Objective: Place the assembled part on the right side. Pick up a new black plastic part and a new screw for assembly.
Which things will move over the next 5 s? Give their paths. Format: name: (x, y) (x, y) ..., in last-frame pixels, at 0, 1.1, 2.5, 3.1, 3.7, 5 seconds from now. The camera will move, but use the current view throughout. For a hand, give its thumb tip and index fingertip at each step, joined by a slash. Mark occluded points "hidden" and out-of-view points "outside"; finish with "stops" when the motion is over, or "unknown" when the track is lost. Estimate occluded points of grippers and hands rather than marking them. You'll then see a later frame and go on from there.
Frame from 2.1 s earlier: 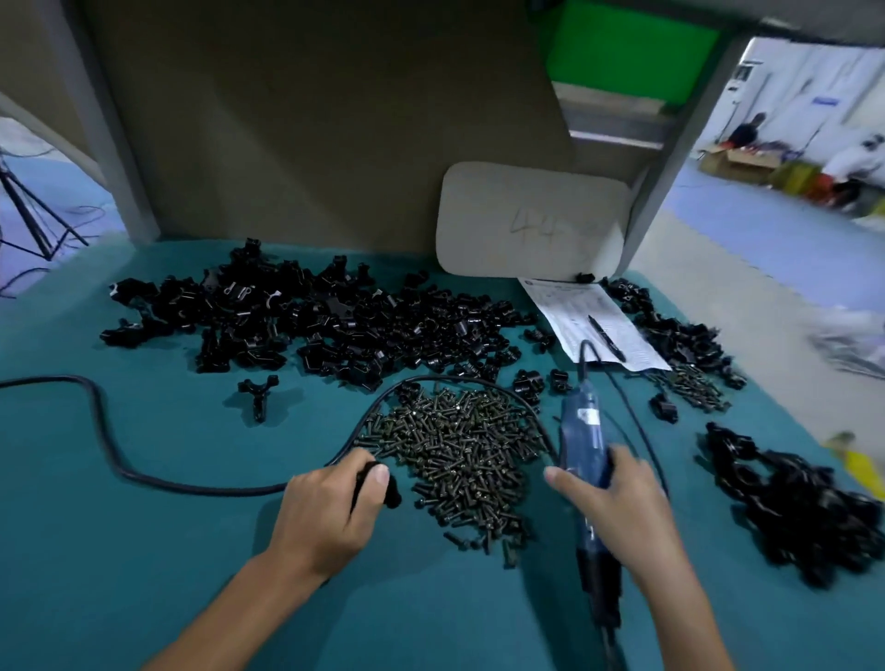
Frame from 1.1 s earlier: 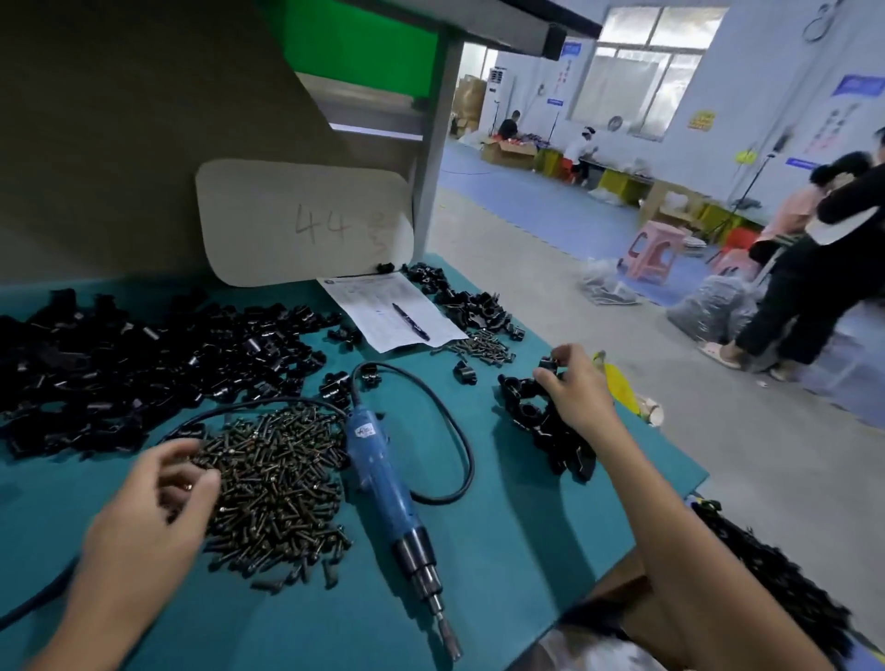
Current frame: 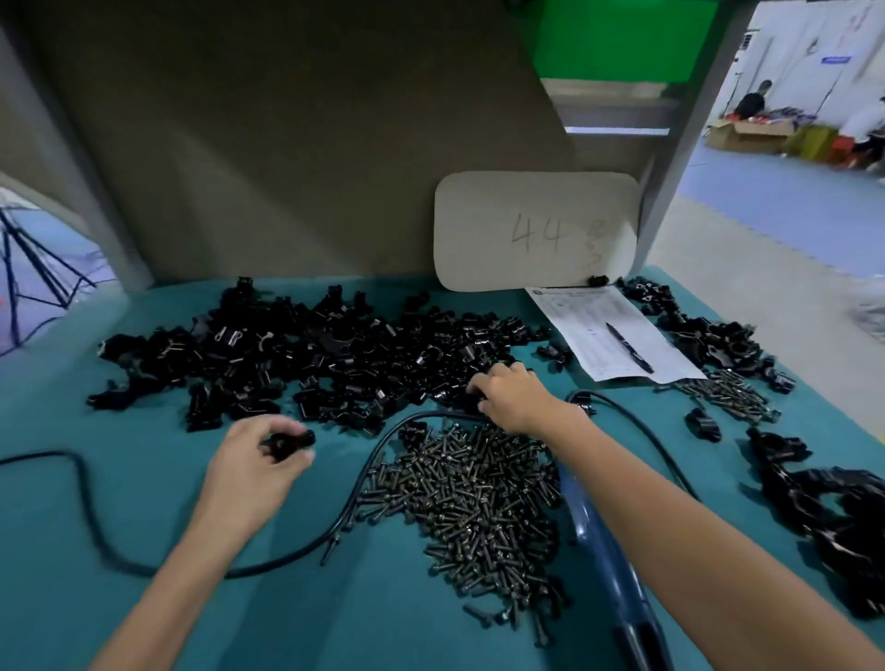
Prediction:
black Y-shaped plastic bracket: (286, 444) (384, 513) (423, 530) (421, 542) (414, 536) (400, 524)
small black plastic clamp cap: (477, 396) (457, 499) (447, 485) (447, 494) (438, 491) (417, 491)
left hand: (312, 451)/(307, 434) (407, 500)/(416, 460) (449, 512)/(465, 450) (455, 525)/(468, 450) (447, 512)/(466, 472) (421, 518)/(428, 480)
right hand: (480, 400)/(474, 388) (461, 492)/(442, 463) (465, 513)/(453, 468) (463, 519)/(451, 469) (462, 521)/(443, 472) (441, 502)/(442, 483)

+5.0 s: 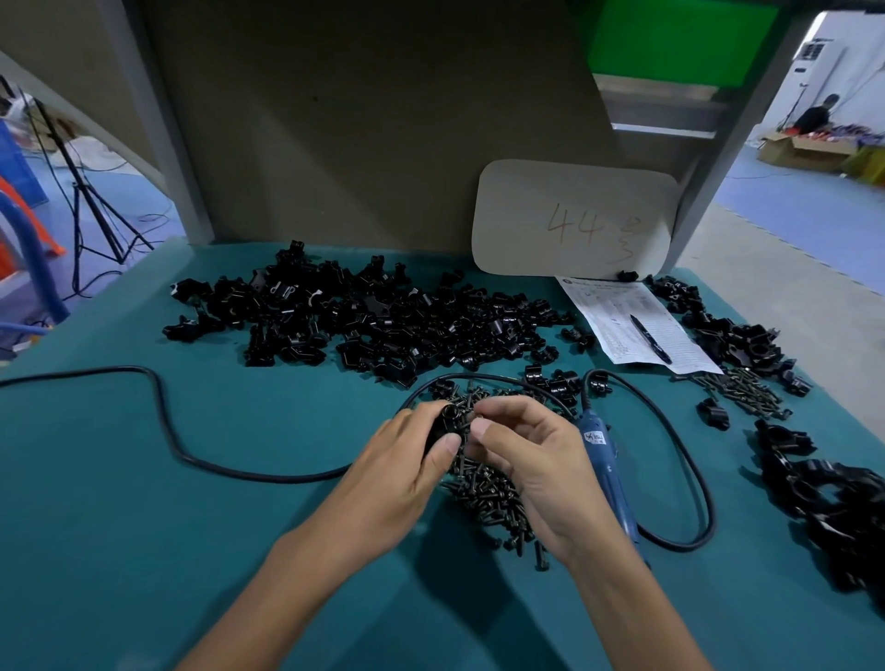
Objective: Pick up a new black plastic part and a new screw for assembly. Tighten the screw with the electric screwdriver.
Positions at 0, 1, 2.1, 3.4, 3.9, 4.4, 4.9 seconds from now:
blue electric screwdriver: (621, 515) (621, 515) (595, 415) (587, 427) (582, 427) stops
black Y-shaped plastic bracket: (440, 432) (454, 437) (434, 449) (435, 462) stops
dark metal screw: (467, 422) (476, 431) (457, 434) (454, 457) hidden hidden hidden
left hand: (454, 437)/(459, 414) (469, 445)/(475, 417) (448, 456)/(442, 425) (451, 460)/(447, 447) stops
right hand: (471, 428)/(474, 411) (477, 426)/(488, 460) (631, 395)/(606, 403) (617, 409)/(591, 408) (614, 402)/(576, 403) (608, 403)/(578, 404) (607, 404)/(575, 406)

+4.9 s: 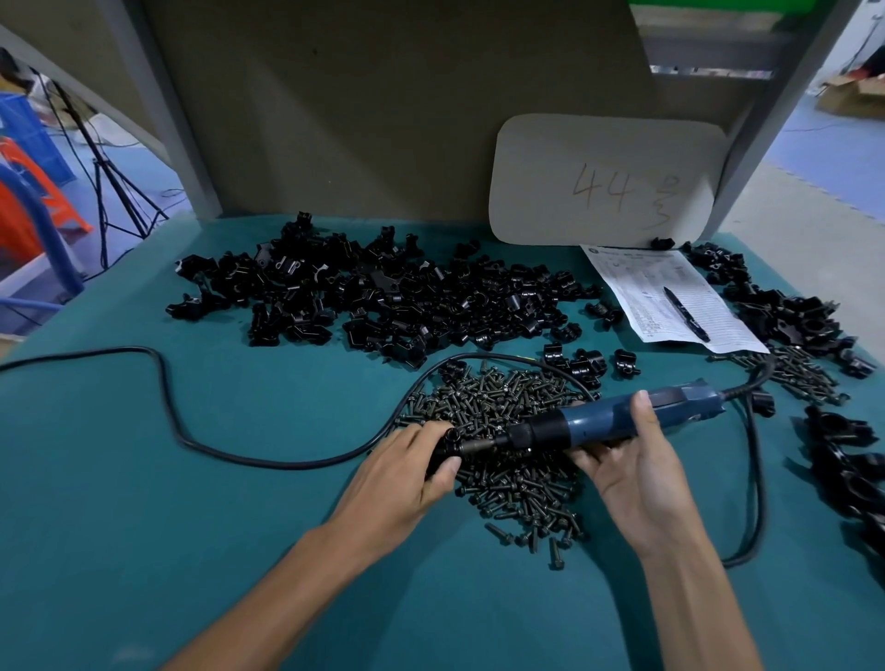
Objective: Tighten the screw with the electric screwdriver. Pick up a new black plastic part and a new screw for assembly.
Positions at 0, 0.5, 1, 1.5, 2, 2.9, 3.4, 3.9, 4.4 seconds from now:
blue electric screwdriver: (600, 421) (598, 420) (601, 415) (711, 479) (675, 504) stops
black Y-shaped plastic bracket: (441, 452) (440, 453) (438, 457) (404, 423) (407, 443) (421, 446) (416, 448) (435, 464) (450, 463)
small black plastic clamp cap: hidden hidden hidden (415, 418) (422, 425) (434, 437) hidden hidden hidden
dark metal screw: hidden hidden hidden hidden hidden (471, 434) (456, 437) (451, 446) hidden
left hand: (459, 455)/(455, 430) (459, 455)/(451, 444) (458, 455)/(449, 461) (443, 435)/(422, 421) (427, 437)/(418, 458) (442, 447)/(432, 425) (433, 445)/(434, 426) (452, 465)/(453, 432) (463, 473)/(461, 433)
right hand: (635, 391)/(598, 390) (631, 391)/(598, 389) (648, 392)/(605, 384) (678, 420)/(731, 424) (556, 427)/(562, 396) (476, 414)/(483, 414) (473, 423)/(456, 419) (463, 434)/(441, 431) (463, 433)/(481, 473)

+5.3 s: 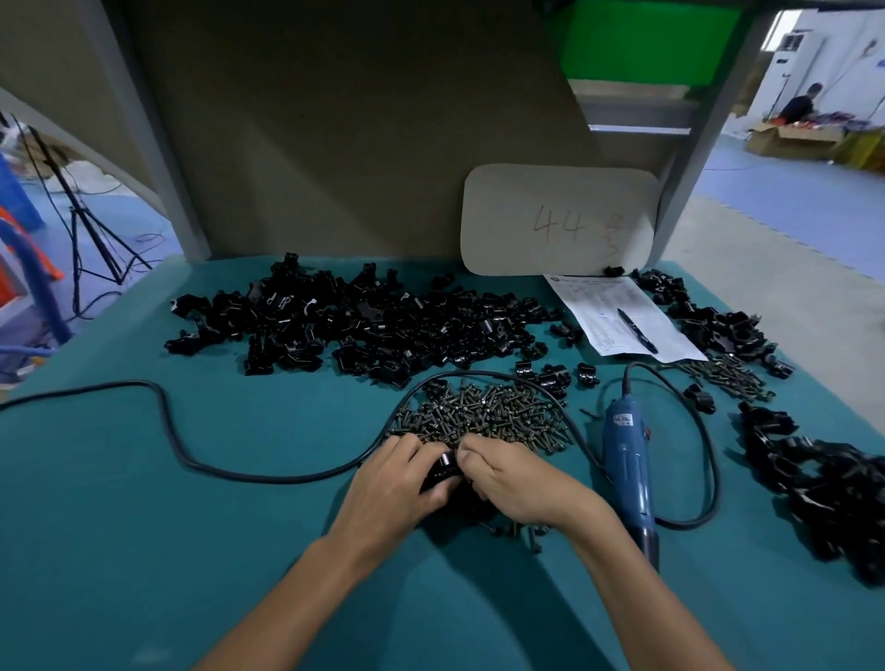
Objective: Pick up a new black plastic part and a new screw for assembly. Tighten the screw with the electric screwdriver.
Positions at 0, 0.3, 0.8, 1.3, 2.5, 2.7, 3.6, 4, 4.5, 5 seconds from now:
blue electric screwdriver: (632, 491) (632, 491) (639, 467) (576, 425) (575, 432) (574, 430) (575, 433) stops
left hand: (451, 479)/(443, 455) (452, 480)/(440, 455) (453, 476)/(438, 454) (456, 478)/(435, 467) (456, 485)/(426, 484) (458, 484)/(430, 481) stops
right hand: (456, 449)/(471, 477) (466, 429)/(480, 472) (627, 432)/(619, 435) (618, 388)/(585, 387) (604, 397)/(587, 401) (580, 402)/(593, 403) (605, 398)/(603, 402) (571, 402)/(614, 397) (575, 404)/(615, 404) (598, 401)/(606, 406)

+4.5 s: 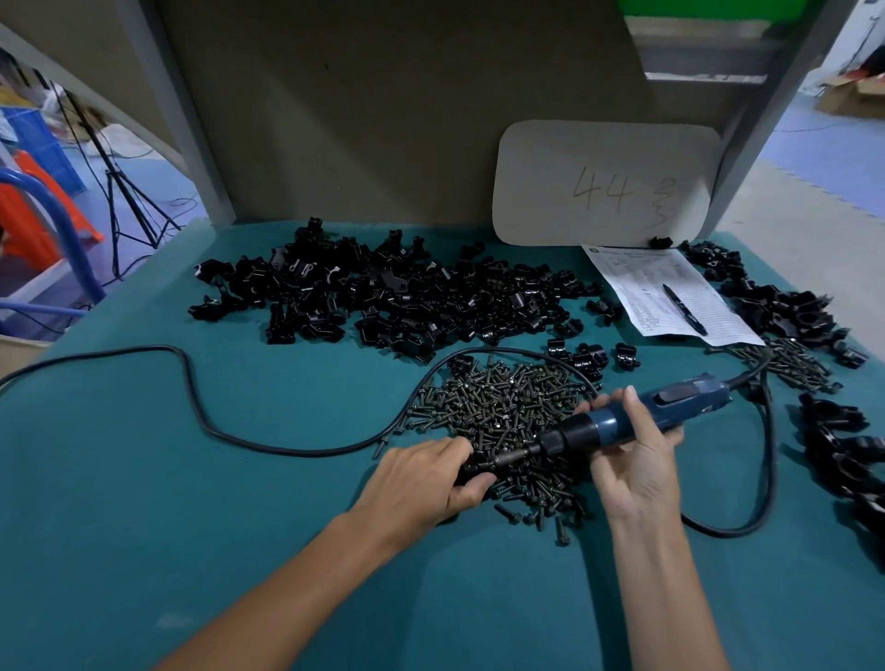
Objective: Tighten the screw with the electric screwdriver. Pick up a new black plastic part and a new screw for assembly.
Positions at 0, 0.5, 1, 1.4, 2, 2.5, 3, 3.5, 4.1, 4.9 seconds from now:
blue electric screwdriver: (613, 423) (614, 425) (614, 425) (616, 426) (617, 423) (616, 423) (696, 467) (687, 554) stops
black Y-shaped plastic bracket: (466, 470) (466, 471) (467, 469) (467, 468) (466, 469) (466, 469) (463, 465) (490, 443) (489, 430) (484, 449)
small black plastic clamp cap: hidden hidden hidden hidden hidden hidden hidden (504, 433) (514, 414) (508, 429)
dark metal screw: hidden hidden hidden hidden hidden hidden hidden (523, 441) (578, 426) (542, 433)
left hand: (492, 475)/(454, 471) (489, 471)/(453, 470) (490, 469)/(454, 468) (489, 468)/(453, 468) (487, 469)/(454, 466) (489, 470)/(456, 468) (486, 465)/(452, 464) (514, 450)/(502, 409) (528, 439)/(504, 379) (525, 436)/(501, 394)
right hand: (615, 390)/(659, 391) (642, 388)/(648, 393) (649, 389)/(645, 393) (658, 391)/(651, 395) (638, 389)/(649, 390) (640, 388)/(648, 391) (657, 429)/(708, 414) (537, 439)/(525, 415) (592, 420)/(579, 394) (569, 428)/(546, 394)

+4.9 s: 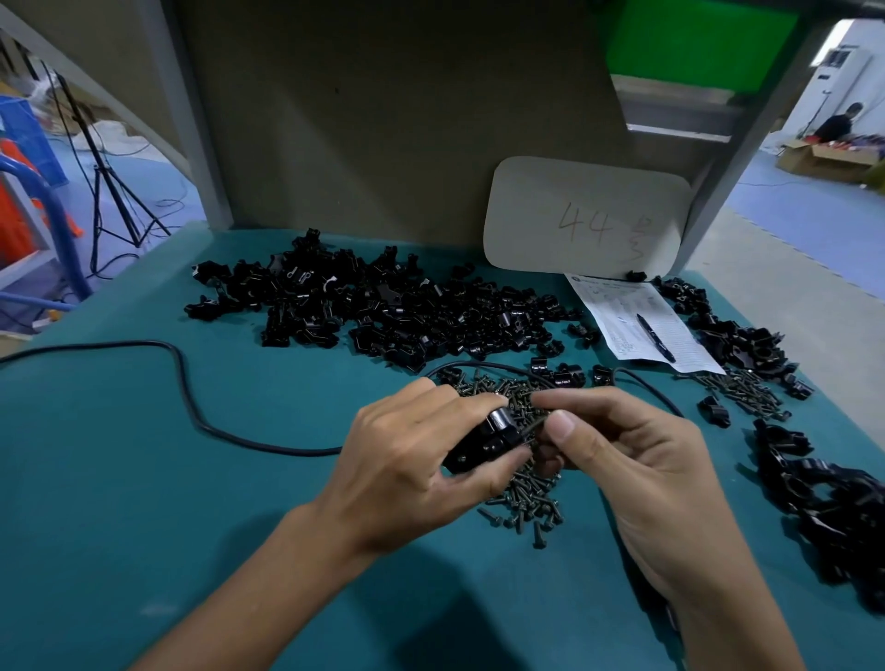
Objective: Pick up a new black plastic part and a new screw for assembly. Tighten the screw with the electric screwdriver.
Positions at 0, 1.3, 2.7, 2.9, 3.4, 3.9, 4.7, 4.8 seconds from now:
blue electric screwdriver: (664, 598) (664, 598) (664, 598) (664, 598) (649, 515) (619, 434) (589, 430) (588, 430)
black Y-shaped plastic bracket: (478, 443) (489, 463) (471, 455) (488, 459) (446, 469) (443, 459) (453, 471) (452, 472)
small black plastic clamp cap: (501, 426) (507, 448) (501, 450) (511, 448) (460, 457) (456, 453) hidden hidden
dark metal screw: (532, 426) hidden (523, 453) (508, 454) (483, 455) (467, 456) hidden hidden
left hand: (517, 431)/(495, 396) (518, 458)/(507, 425) (525, 469)/(518, 463) (532, 476)/(527, 438) (475, 470)/(462, 442) (463, 459)/(444, 452) (468, 475)/(445, 471) (468, 475)/(444, 472)
right hand: (557, 422)/(537, 393) (519, 431)/(544, 481) (533, 450)/(529, 462) (535, 435)/(552, 473) (609, 495)/(655, 459) (657, 376)/(642, 401) (619, 383)/(612, 400) (618, 382)/(611, 399)

